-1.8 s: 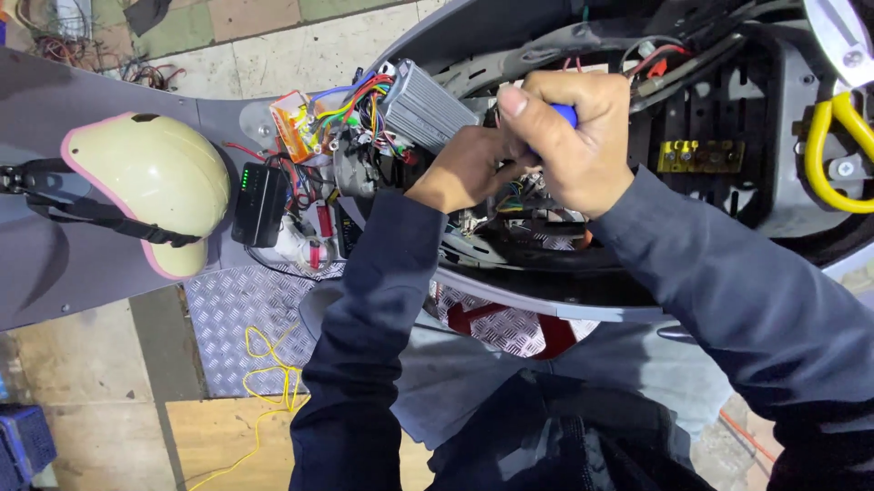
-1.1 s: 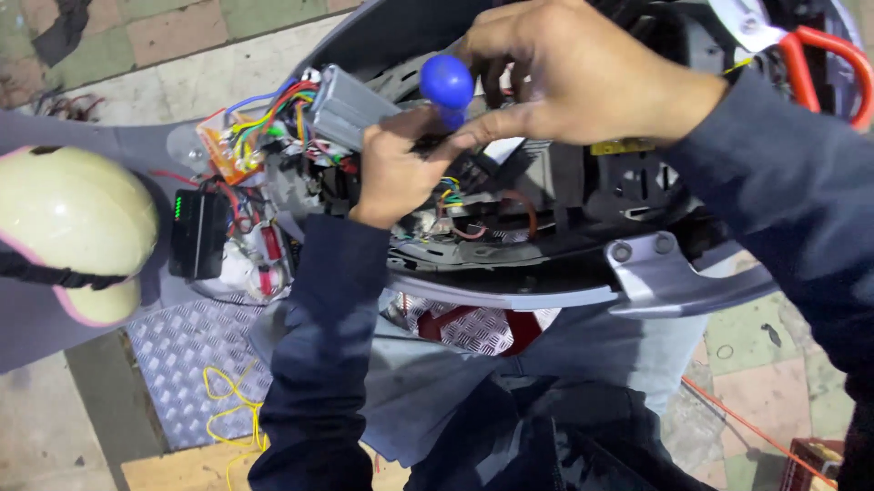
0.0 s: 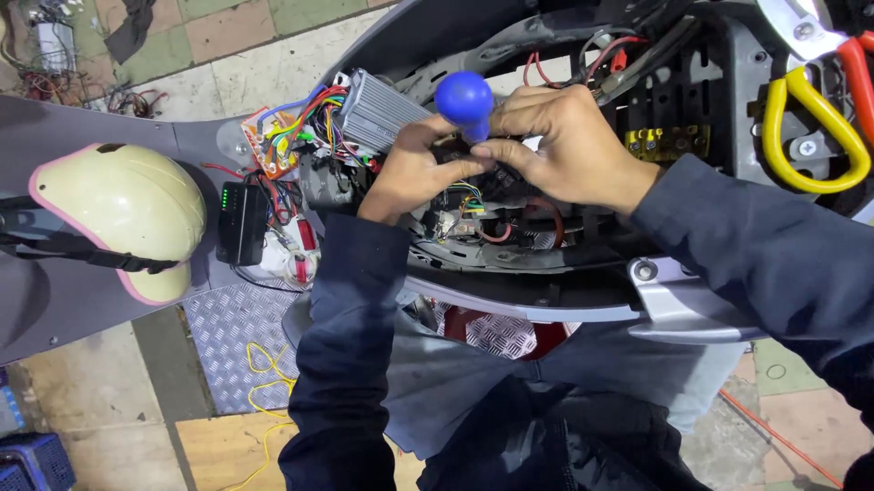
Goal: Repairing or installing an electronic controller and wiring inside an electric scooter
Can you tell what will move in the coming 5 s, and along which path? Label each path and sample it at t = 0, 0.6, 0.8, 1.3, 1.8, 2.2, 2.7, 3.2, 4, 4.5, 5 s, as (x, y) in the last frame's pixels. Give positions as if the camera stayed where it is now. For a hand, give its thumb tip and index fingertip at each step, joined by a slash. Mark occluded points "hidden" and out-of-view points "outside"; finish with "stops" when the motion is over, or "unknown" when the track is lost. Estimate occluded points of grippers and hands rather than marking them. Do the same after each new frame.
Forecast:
blue-handled screwdriver: (467, 106) (465, 108) (464, 86) (486, 92) (513, 71) (517, 72) (506, 89) (534, 130) (496, 106) (500, 103) (487, 121)
left hand: (493, 165)/(487, 140) (492, 168)/(495, 127) (460, 122)/(463, 129) (474, 167)/(478, 150) (491, 178)/(491, 155) (479, 130)/(470, 122) (504, 162)/(494, 158) (503, 173)/(509, 172) (505, 159)/(496, 155) (502, 161)/(469, 163) (489, 169)/(479, 173)
right hand: (471, 154)/(469, 138) (467, 161)/(464, 140) (477, 144)/(472, 124) (477, 137)/(482, 133) (497, 126)/(496, 130) (491, 136)/(487, 118) (486, 151)/(484, 125) (478, 84)/(498, 169) (483, 169)/(472, 120) (480, 163)/(483, 143) (482, 158)/(485, 155)

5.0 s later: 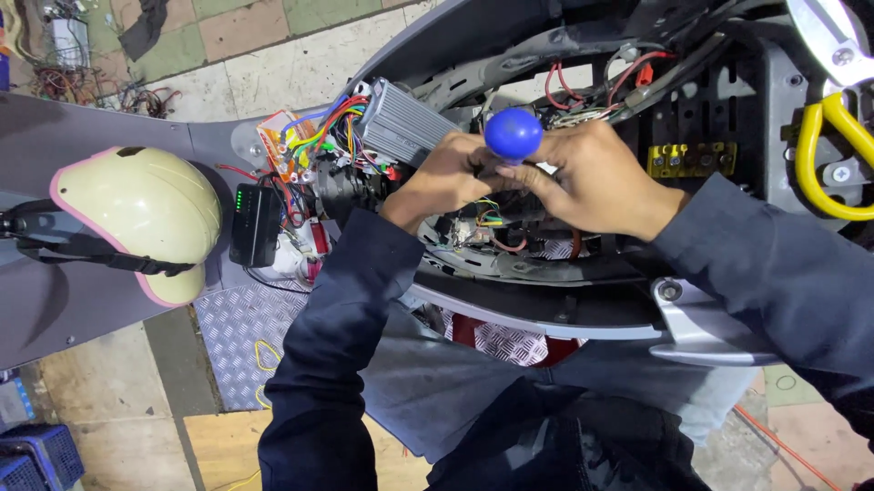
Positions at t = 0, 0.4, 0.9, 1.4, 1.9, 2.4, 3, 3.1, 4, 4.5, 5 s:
blue-handled screwdriver: (513, 138) (514, 135) (521, 128) (553, 105) (592, 115) (579, 125) (578, 179) (580, 187) (537, 152) (544, 138) (534, 142)
left hand: (511, 183)/(500, 186) (521, 181)/(488, 185) (517, 191)/(500, 171) (514, 195)/(502, 182) (498, 133)/(501, 131) (513, 163)/(522, 151) (529, 197)/(529, 202) (526, 198)/(517, 200) (536, 196)/(541, 182) (534, 187)/(518, 190) (534, 188)/(533, 176)
right hand: (508, 175)/(511, 171) (505, 167)/(510, 174) (506, 166)/(506, 162) (525, 166)/(522, 167) (547, 169)/(536, 163) (537, 173)/(528, 163) (528, 157)/(541, 182) (518, 159)/(532, 225) (523, 194)/(521, 175) (523, 185)/(520, 179) (525, 179)/(524, 180)

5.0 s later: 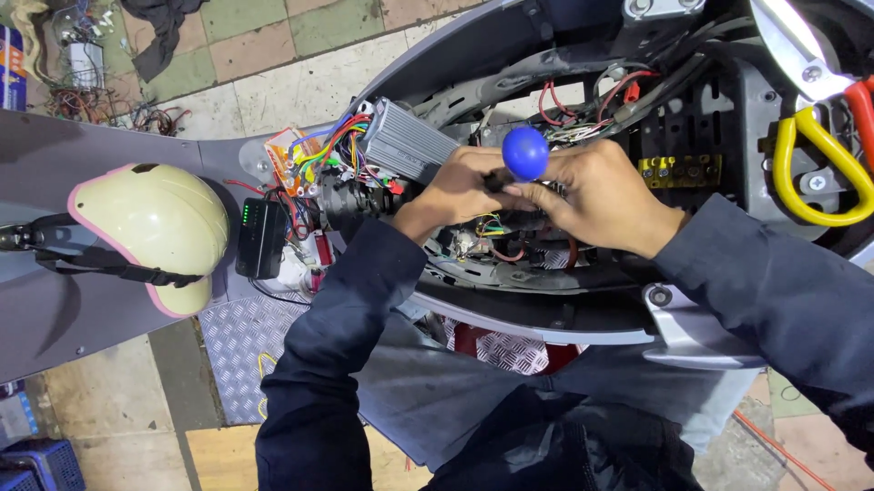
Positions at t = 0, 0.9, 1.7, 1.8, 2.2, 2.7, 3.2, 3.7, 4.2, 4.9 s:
blue-handled screwdriver: (526, 154) (537, 129) (598, 89) (571, 88) (566, 78) (558, 79) (595, 63) outside outside (473, 265)
yellow terminal block: (680, 170) (680, 170) hidden hidden hidden hidden hidden (695, 189) (670, 183) (415, 323)
black cable with colored wire ends: (493, 226) (493, 226) (493, 226) (493, 226) (502, 205) (467, 184) (476, 191) hidden hidden hidden
left hand: (529, 198)/(527, 187) (515, 200)/(505, 192) (306, 264)/(320, 260) (340, 254)/(345, 266) (501, 196)/(465, 181) (454, 166)/(457, 168) (456, 186)/(465, 183) (639, 196)/(620, 169) (607, 184)/(604, 187) (339, 308)/(329, 306)
right hand: (519, 189)/(518, 190) (528, 175)/(527, 178) (557, 134)/(571, 144) (559, 124)/(568, 145) (566, 114)/(573, 134) (563, 117)/(568, 131) (594, 103)/(602, 131) outside outside (454, 281)/(472, 320)

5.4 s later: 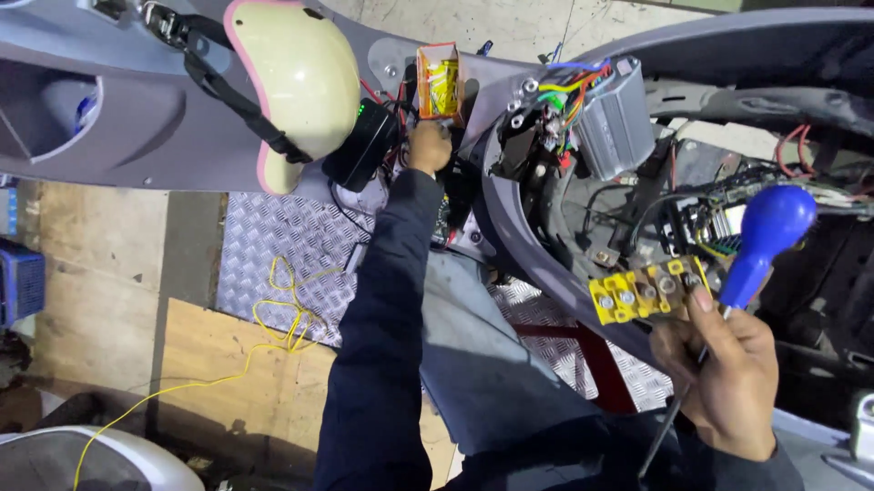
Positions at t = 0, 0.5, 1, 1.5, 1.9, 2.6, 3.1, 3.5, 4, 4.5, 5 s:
blue-handled screwdriver: (744, 280) (730, 260) outside outside outside outside outside stops
yellow terminal block: (649, 289) (639, 268) (763, 338) (760, 315) (762, 316) (767, 323) (779, 327) (857, 364) (814, 346) (817, 347) (821, 354)
left hand: (446, 139)/(444, 139) (450, 136)/(451, 131) (762, 361)/(765, 305) (761, 339)/(751, 294) (760, 339)/(755, 296) (767, 348)/(762, 304) (777, 359)/(758, 309) outside (766, 351)/(753, 338) (776, 375)/(755, 345) (798, 400)/(759, 365)
right hand: (698, 295)/(711, 353) (684, 275)/(694, 325) (867, 342)/(796, 380) outside outside outside outside (847, 364)/(844, 300) (809, 365)/(815, 307) (811, 364)/(803, 308) (811, 373)/(797, 314)

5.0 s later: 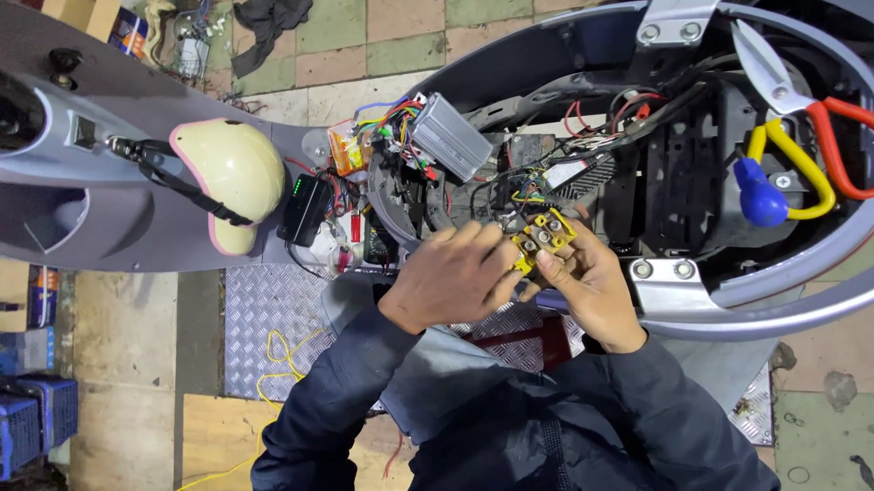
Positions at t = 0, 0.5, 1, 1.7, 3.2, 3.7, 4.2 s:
left hand: (520, 270)/(501, 257) (526, 266)/(497, 260) (496, 247)/(484, 264) (514, 261)/(509, 255) (532, 270)/(505, 255) (466, 211)/(476, 234) (531, 257)/(520, 239)

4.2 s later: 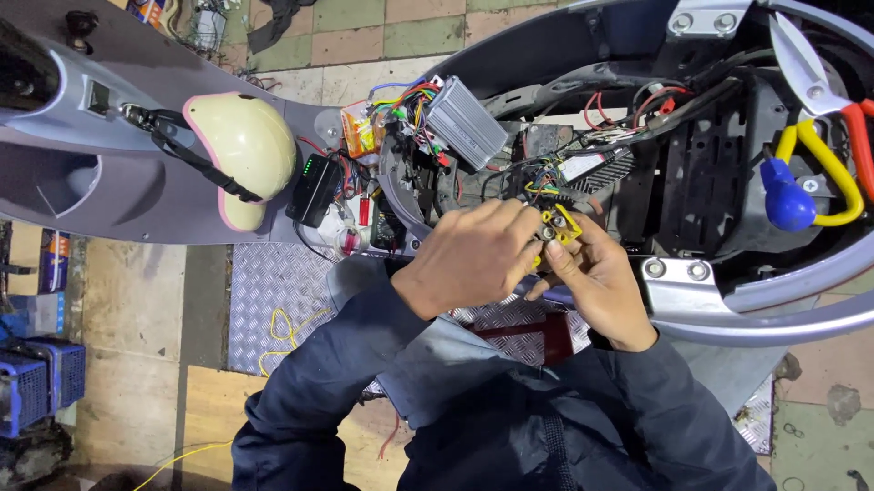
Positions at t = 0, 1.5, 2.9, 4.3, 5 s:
yellow terminal block: (552, 235) (542, 253) (452, 151) (442, 143) (470, 151)
left hand: (541, 245)/(530, 227) (537, 254)/(528, 239) (404, 143)/(407, 150) (399, 157)/(398, 158) (402, 131)/(400, 145)
right hand: (549, 244)/(535, 220) (548, 256)/(533, 232) (414, 146)/(426, 146) (421, 158)/(421, 138) (429, 144)/(441, 153)

